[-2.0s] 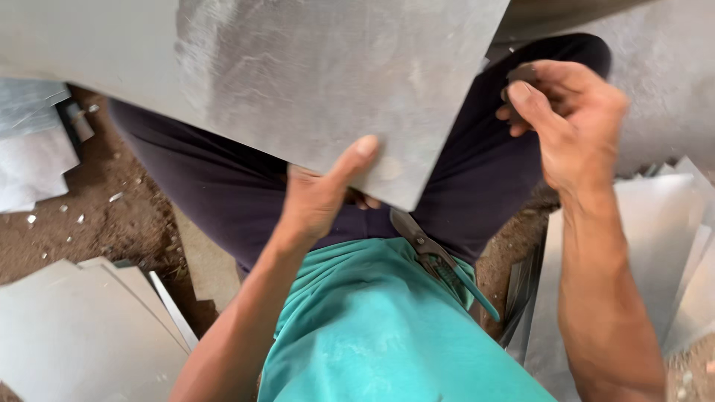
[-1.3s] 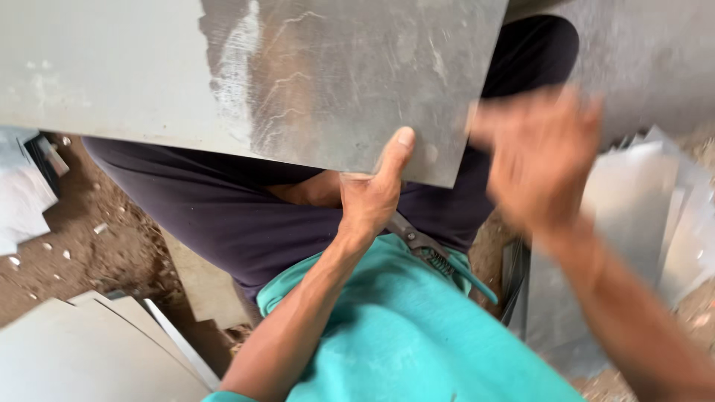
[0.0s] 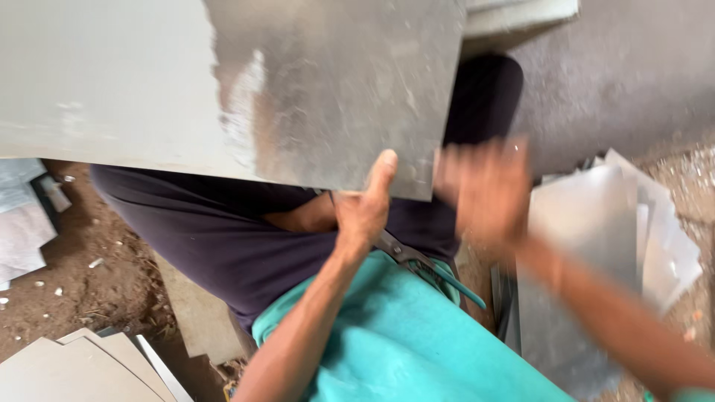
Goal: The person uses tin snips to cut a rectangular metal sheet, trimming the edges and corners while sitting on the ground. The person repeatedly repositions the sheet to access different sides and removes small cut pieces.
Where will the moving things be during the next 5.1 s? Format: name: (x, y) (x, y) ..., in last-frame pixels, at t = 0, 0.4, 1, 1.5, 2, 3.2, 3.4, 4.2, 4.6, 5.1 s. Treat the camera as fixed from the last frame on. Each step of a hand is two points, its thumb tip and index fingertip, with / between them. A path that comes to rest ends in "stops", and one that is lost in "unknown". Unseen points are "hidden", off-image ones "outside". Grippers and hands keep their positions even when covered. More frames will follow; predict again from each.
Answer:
large rectangular metal sheet: (229, 84) (247, 82) (253, 112) (285, 109) (296, 113) (172, 154) (172, 160) (147, 164) (132, 157) (96, 161)
tin snips with teal handles: (422, 266) (422, 266) (402, 269) (493, 230) (479, 203) (277, 283) (290, 270) (275, 265) (244, 259) (239, 257)
small narrow metal strip: hidden hidden hidden hidden hidden hidden hidden (170, 269) (165, 259) (144, 265)
left hand: (391, 154)/(384, 148) (352, 159)/(353, 153) (429, 151)/(434, 151) (438, 155)/(440, 156) (442, 148)/(449, 150) (170, 279)/(186, 267) (172, 273)/(179, 269) (171, 280)/(181, 277) (170, 283)/(181, 280) (145, 288)/(159, 285)
right hand: (456, 175)/(437, 166) (457, 291)/(459, 247) (438, 300)/(440, 284) (480, 301)/(465, 271) (482, 277)/(462, 255) (369, 338)/(345, 317) (368, 327)/(341, 292) (344, 301)/(344, 293) (301, 299)/(311, 292) (301, 287)/(310, 281)

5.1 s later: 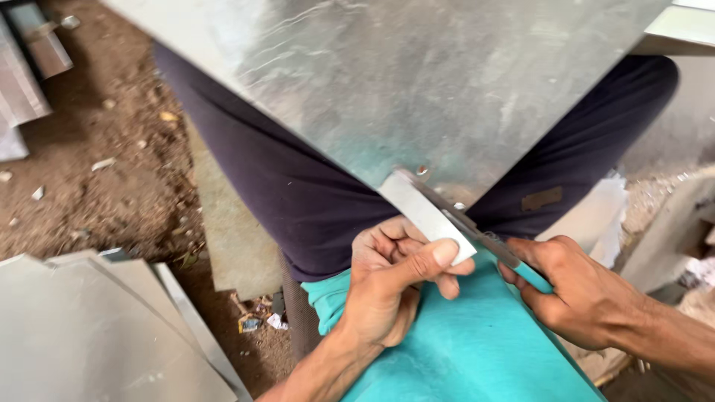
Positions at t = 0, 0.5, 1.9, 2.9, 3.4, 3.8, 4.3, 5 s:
large rectangular metal sheet: (413, 73) (478, 65) (427, 55) (427, 55) (438, 19) (396, 50) (401, 61) (478, 61)
tin snips with teal handles: (478, 234) (475, 258) (573, 244) (544, 253) (478, 208) (477, 173) (468, 147) (566, 209)
small narrow metal strip: (427, 218) (372, 183) (368, 218) hidden hidden hidden hidden hidden
left hand: (437, 247)/(439, 245) (368, 218)/(362, 200) (345, 240)/(353, 244) (381, 234)/(371, 176) (318, 196)/(322, 158) (305, 203)/(301, 158) (285, 155)/(297, 158) (602, 151)/(599, 146)
right hand: (513, 280)/(503, 272) (495, 300)/(494, 270) (528, 267)/(529, 256) (515, 267)/(516, 258) (521, 274)/(475, 241) (539, 235)/(498, 207) (543, 191)/(530, 185) (534, 274)/(515, 228)

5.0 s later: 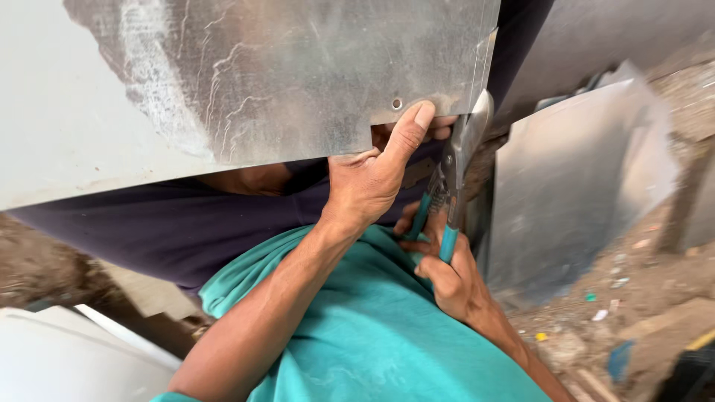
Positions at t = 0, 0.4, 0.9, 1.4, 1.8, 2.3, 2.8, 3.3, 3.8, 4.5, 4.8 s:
large rectangular metal sheet: (223, 78) (243, 75) (232, 72) (111, 128) (147, 123) (147, 122) (135, 125) outside outside outside outside
tin snips with teal handles: (452, 179) (451, 171) (461, 151) (404, 153) (398, 159) (405, 153) (408, 151) (384, 170) (300, 227) (346, 253) (346, 253)
left hand: (421, 120)/(429, 108) (419, 115)/(429, 101) (426, 120)/(433, 108) (241, 185)/(242, 174) (185, 189)/(203, 181) (189, 185)/(208, 169) (192, 184)/(208, 188) (4, 252)/(53, 223) (305, 313)/(317, 286) outside outside
right hand: (426, 269)/(405, 216) (436, 256)/(418, 212) (440, 237)/(427, 224) (438, 224)/(430, 215) (431, 228)/(407, 207) (443, 213)/(436, 202) (458, 205)/(441, 195) (422, 225)/(419, 216) (328, 270)/(338, 239) (429, 93)/(414, 98) (537, 107)/(536, 107)

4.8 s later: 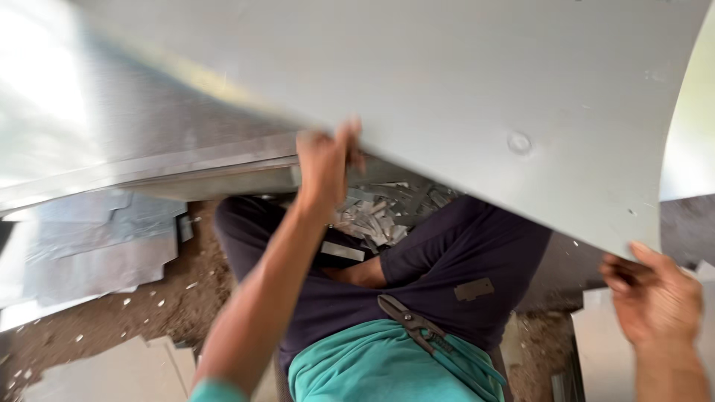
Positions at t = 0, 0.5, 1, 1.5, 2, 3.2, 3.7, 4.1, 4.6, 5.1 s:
large rectangular metal sheet: (425, 78) (408, 168) (417, 190) (386, 209) (386, 209) (386, 209) (386, 209) (386, 209) (386, 209) (407, 213)
small dark notched metal marking gauge: (473, 289) (473, 289) (536, 321) (599, 250) (523, 282) (559, 259) (594, 276) (573, 249) hidden hidden
left hand: (353, 118)/(352, 143) (310, 213)/(321, 229) (573, 276)/(645, 181) (465, 235)/(541, 213) (466, 232)/(535, 207) (470, 230)/(539, 201) (466, 240)/(528, 205) (471, 234)/(530, 207) (482, 229)/(535, 206) unknown
right hand: (637, 248)/(636, 249) (677, 250)/(641, 262) (552, 324)/(557, 314) (623, 256)/(634, 252) (543, 245)/(552, 236) (538, 255)/(540, 258) (594, 272)/(604, 267) (569, 258)/(578, 252) (547, 239)/(554, 236) (487, 318)/(494, 297)

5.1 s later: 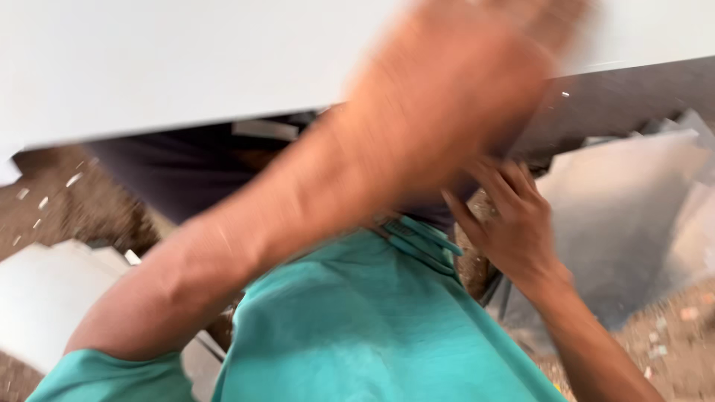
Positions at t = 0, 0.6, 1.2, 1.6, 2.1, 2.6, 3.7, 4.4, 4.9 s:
large rectangular metal sheet: (332, 30) (386, 24) (152, 97) (159, 98) (185, 105) (204, 52) (197, 57) (185, 59) (178, 28)
tin snips with teal handles: (413, 237) (391, 229) (357, 186) (334, 172) (350, 170) (407, 132) (383, 137) (373, 123) (407, 83)
right hand: (447, 191)/(459, 165) (427, 258)/(433, 242) (425, 255)/(390, 215) (398, 236)/(377, 205) (421, 220)/(409, 214) (420, 233)/(396, 190) (369, 224)/(365, 207) (360, 201)/(351, 189) (414, 175)/(412, 166)

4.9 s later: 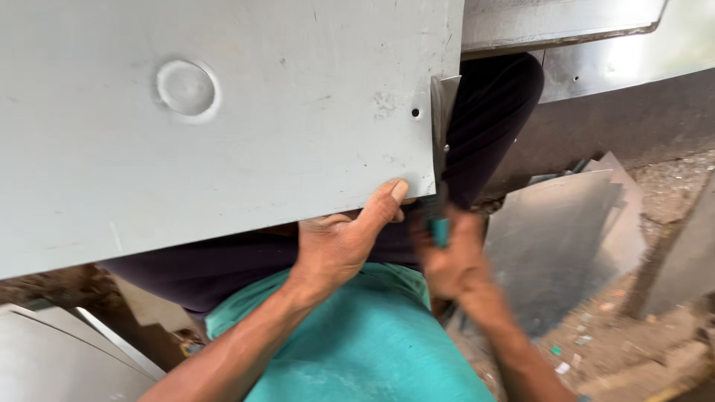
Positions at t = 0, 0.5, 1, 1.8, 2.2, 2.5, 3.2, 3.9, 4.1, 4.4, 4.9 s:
large rectangular metal sheet: (223, 117) (287, 47) (275, 13) (264, 47) (128, 170) (125, 158) (177, 151) (187, 153) (175, 155) (154, 167) (141, 147)
tin snips with teal handles: (439, 168) (497, 229) (455, 159) (457, 169) (433, 214) (409, 207) (390, 200) (386, 205) (374, 206) (385, 204) (425, 202)
small narrow metal strip: hidden hidden hidden hidden hidden hidden hidden (228, 230) (223, 234) (209, 258) hidden
left hand: (403, 190)/(404, 188) (398, 171)/(406, 150) (456, 95)/(454, 83) (470, 94)/(458, 80) (165, 238)/(183, 202) (195, 256)/(176, 215) (213, 230)/(199, 199) (218, 238)/(223, 202) (214, 247)/(222, 211) (201, 255)/(217, 236) (176, 241)/(182, 210)
right hand: (435, 240)/(431, 230) (460, 281)/(454, 271) (428, 238)/(402, 203) (428, 242)/(418, 223) (455, 255)/(443, 252) (463, 260)/(421, 221) (452, 253)/(411, 218) (448, 242)/(434, 233) (440, 242)/(426, 232) (447, 241)/(430, 224) (453, 272)/(432, 244)

